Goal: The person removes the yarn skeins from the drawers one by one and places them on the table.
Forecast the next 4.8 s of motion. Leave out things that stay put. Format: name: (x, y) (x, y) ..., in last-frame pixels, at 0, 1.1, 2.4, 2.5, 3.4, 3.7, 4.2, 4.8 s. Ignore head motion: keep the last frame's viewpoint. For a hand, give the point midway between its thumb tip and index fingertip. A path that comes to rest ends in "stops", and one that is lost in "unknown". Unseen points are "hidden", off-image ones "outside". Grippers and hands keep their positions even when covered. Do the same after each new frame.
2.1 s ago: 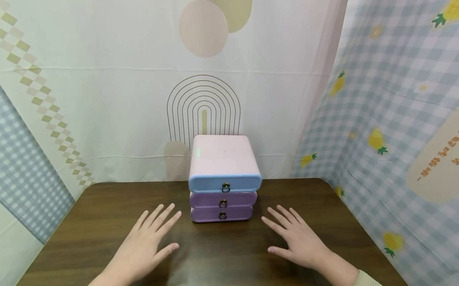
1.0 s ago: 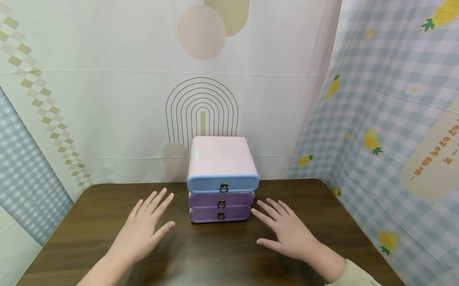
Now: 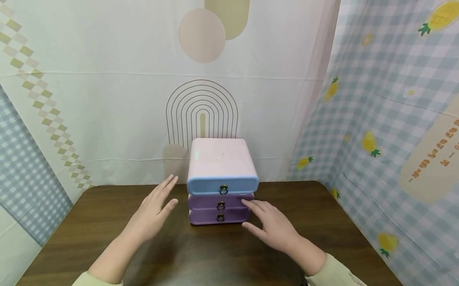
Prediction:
left hand: (179, 188) (186, 165) unknown
right hand: (244, 212) (230, 200) (224, 198) (224, 197) (224, 195) (224, 196) (225, 199) (226, 206)

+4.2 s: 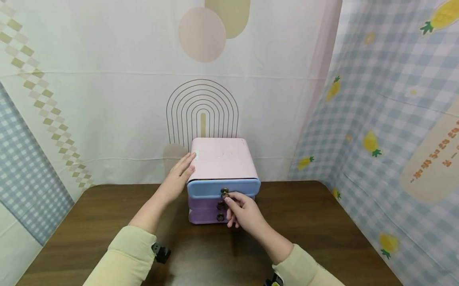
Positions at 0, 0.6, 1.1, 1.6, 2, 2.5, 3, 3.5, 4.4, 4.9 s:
blue plastic drawer: (224, 188) (225, 193) (225, 200) (227, 207) (227, 211) (227, 216) stops
right hand: (226, 199) (226, 206) (228, 214) (228, 222) (228, 227) (228, 234) (228, 239) (236, 239) (252, 211) (248, 204)

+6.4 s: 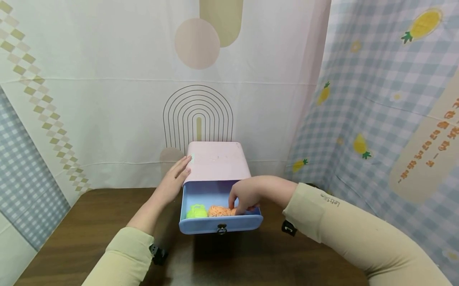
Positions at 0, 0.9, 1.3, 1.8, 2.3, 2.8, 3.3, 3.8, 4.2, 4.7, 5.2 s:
orange yarn skein: (225, 211) (225, 208) (227, 196) (243, 177) (265, 170) (273, 192) (274, 213) stops
right hand: (235, 215) (234, 207) (237, 195) (253, 178) (277, 172) (281, 193) (281, 212) (282, 214) (281, 209) (279, 196) (274, 180)

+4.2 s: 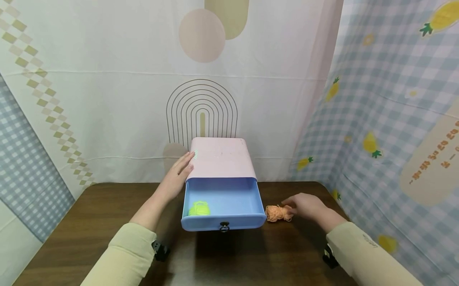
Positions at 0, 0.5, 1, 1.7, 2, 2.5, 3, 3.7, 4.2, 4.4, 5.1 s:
right hand: (285, 207) (284, 195) (279, 179) (251, 182) (238, 190) (220, 203) (207, 211) stops

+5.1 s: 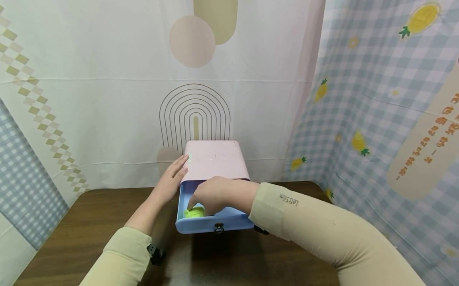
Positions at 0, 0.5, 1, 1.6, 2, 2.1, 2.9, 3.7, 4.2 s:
lime green yarn skein: (195, 212) (198, 210) (204, 199) (229, 176) (254, 171) (260, 173) (291, 198) (296, 209) (297, 211)
right hand: (198, 213) (199, 212) (208, 198) (233, 176) (257, 173) (263, 173) (295, 200) (299, 213) (299, 215)

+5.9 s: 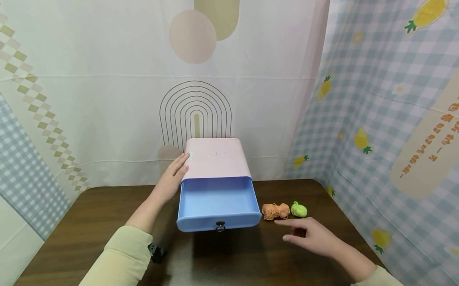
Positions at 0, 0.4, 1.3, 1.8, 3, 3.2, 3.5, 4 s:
blue plastic drawer: (219, 215) (219, 215) (219, 215) (219, 216) (218, 201) (218, 193) (217, 187) (216, 185)
right hand: (281, 230) (264, 239) (228, 238) (222, 233) (220, 213) (220, 205) (219, 197) (218, 193)

